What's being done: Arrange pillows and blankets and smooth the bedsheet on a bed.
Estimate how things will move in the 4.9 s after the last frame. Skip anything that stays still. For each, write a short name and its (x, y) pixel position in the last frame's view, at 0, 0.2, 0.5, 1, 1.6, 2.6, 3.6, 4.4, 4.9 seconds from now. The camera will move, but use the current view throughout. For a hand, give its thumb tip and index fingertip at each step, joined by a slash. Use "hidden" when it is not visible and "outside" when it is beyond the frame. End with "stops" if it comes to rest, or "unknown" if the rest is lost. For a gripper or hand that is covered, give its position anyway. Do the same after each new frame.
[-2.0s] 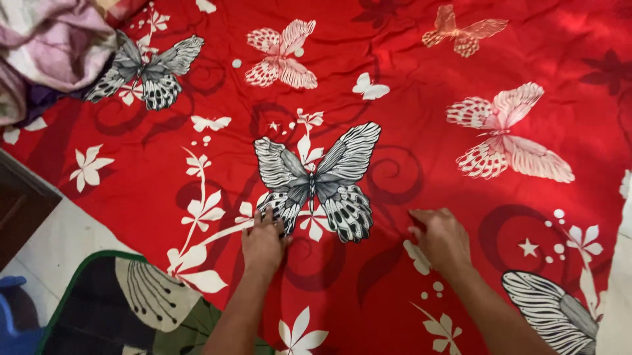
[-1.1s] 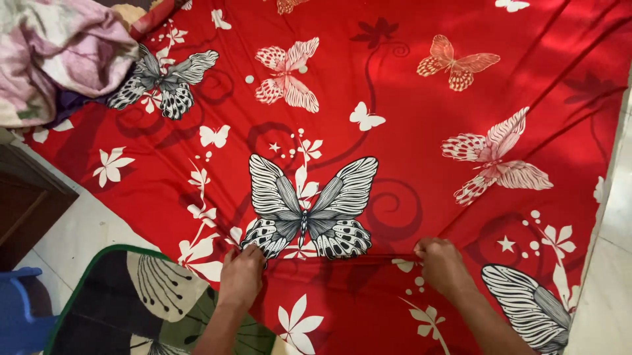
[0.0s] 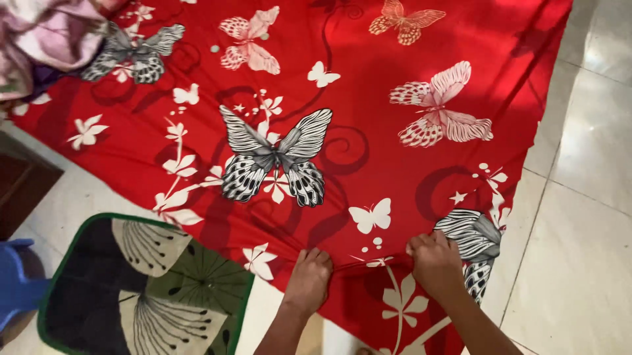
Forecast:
red butterfly-print bedsheet: (321, 128) (324, 144) (325, 143) (338, 169) (340, 161) (332, 153) (334, 158) (327, 156) (327, 153)
left hand: (321, 277)/(327, 271) (346, 280)/(341, 265) (391, 343)/(381, 309) (410, 330)/(408, 320) outside (364, 321)/(351, 338) (317, 292)/(286, 275) (334, 298)/(321, 308) (342, 302)/(304, 306)
right hand: (414, 251)/(414, 251) (409, 265)/(415, 247) (439, 313)/(435, 289) (442, 312)/(438, 308) (452, 339)/(453, 339) outside/(463, 352) (416, 282)/(416, 262) (468, 310)/(468, 314) (470, 323)/(473, 325)

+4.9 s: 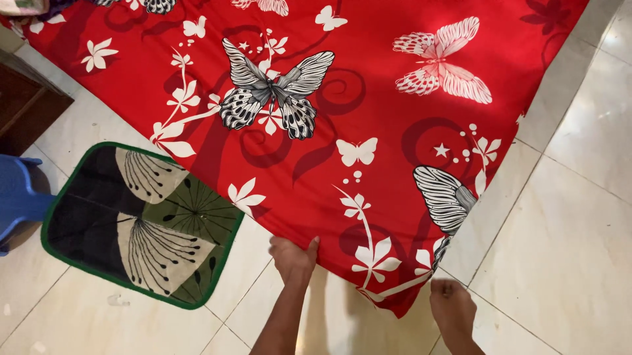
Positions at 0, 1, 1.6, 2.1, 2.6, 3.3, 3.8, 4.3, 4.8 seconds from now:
red butterfly-print bedsheet: (326, 99) (329, 101) (318, 111) (325, 113) (328, 107) (327, 102) (335, 88) (324, 14) (324, 14)
left hand: (316, 240)/(279, 239) (311, 238)/(291, 205) (274, 236)/(279, 232) (303, 230)/(281, 205) (296, 241)/(293, 225) (295, 230)/(263, 221) (340, 215)/(314, 189) (414, 134)/(377, 113) outside
right hand: (435, 283)/(438, 286) (366, 263)/(371, 231) (374, 252)/(376, 249) (359, 270)/(367, 243) (359, 272)/(366, 261) (438, 242)/(454, 247) (440, 244)/(447, 244) (478, 150)/(501, 121) outside

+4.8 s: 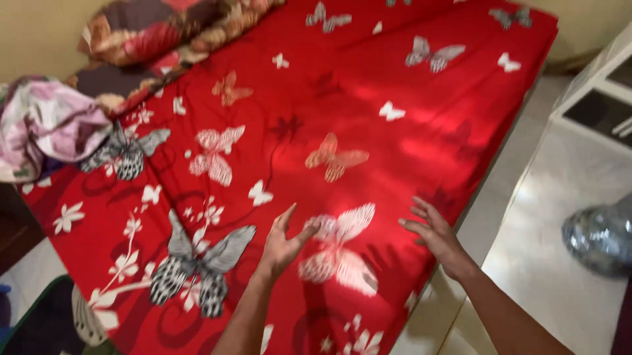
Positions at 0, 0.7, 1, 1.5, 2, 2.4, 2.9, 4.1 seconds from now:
red butterfly-print bedsheet: (291, 158) (291, 158) (291, 158) (291, 158) (291, 158) (291, 158) (291, 158) (388, 37)
left hand: (316, 228)/(292, 205) (411, 104)/(374, 97) (426, 55)/(390, 54) (460, 7)/(423, 16) (482, 1)/(445, 11) (474, 2)/(439, 10) (455, 21)/(426, 27) (449, 54)/(446, 53)
right hand: (404, 222)/(416, 198) (485, 81)/(479, 72) (498, 31)/(492, 28) (514, 4)/(507, 5) outside outside (478, 15)/(476, 14) (476, 35)/(474, 36)

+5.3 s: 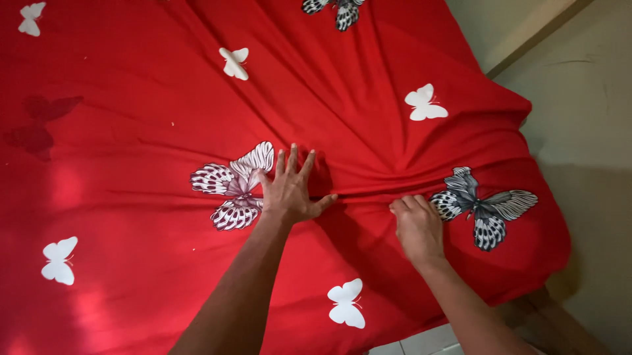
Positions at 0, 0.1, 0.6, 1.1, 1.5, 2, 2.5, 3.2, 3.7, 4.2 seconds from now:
red butterfly-print bedsheet: (247, 153) (249, 152) (240, 145) (231, 148) (233, 148) (241, 144) (241, 142) (241, 147) (238, 149) (230, 150)
left hand: (336, 203)/(311, 151) (339, 205)/(317, 154) (342, 202)/(323, 152) (349, 200)/(333, 149) (361, 191)/(347, 145) (365, 199)/(358, 149) (367, 195)/(359, 145) (371, 191)/(357, 142) (361, 161)/(338, 131) (323, 147)/(283, 119)
right hand: (395, 210)/(394, 205) (395, 208)/(395, 205) (392, 224)/(388, 223) (437, 202)/(461, 171) (435, 190)/(455, 174) (440, 192)/(444, 193) (455, 198)/(456, 199) (469, 217)/(469, 222) (423, 155)/(431, 146) (433, 163)/(433, 155)

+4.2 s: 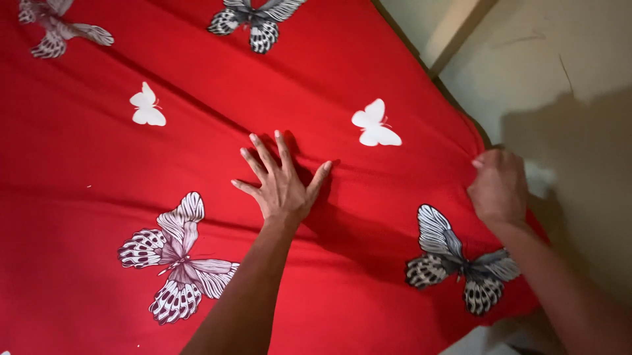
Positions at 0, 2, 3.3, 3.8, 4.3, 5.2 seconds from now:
red butterfly-print bedsheet: (222, 173) hidden (76, 173) stops
left hand: (330, 166)/(275, 133) (310, 182)/(250, 138) outside unknown

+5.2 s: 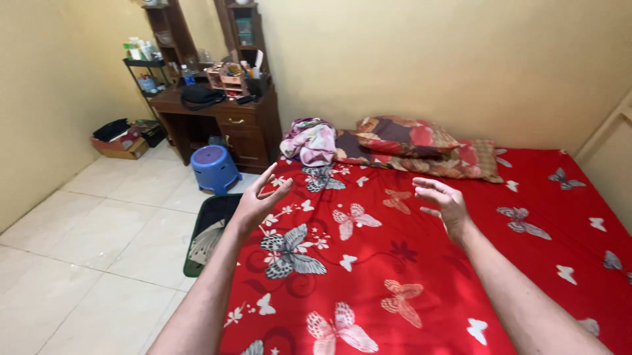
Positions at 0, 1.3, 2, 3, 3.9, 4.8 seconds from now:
left hand: (289, 186)/(273, 164) (174, 125)/(189, 111) (182, 86)/(199, 78) (214, 56)/(233, 54) (257, 95)/(270, 96) (278, 159)/(283, 158)
right hand: (422, 191)/(415, 182) (278, 150)/(291, 141) (258, 116)/(269, 113) (240, 83)/(254, 85) (277, 121)/(284, 123) (284, 173)/(291, 177)

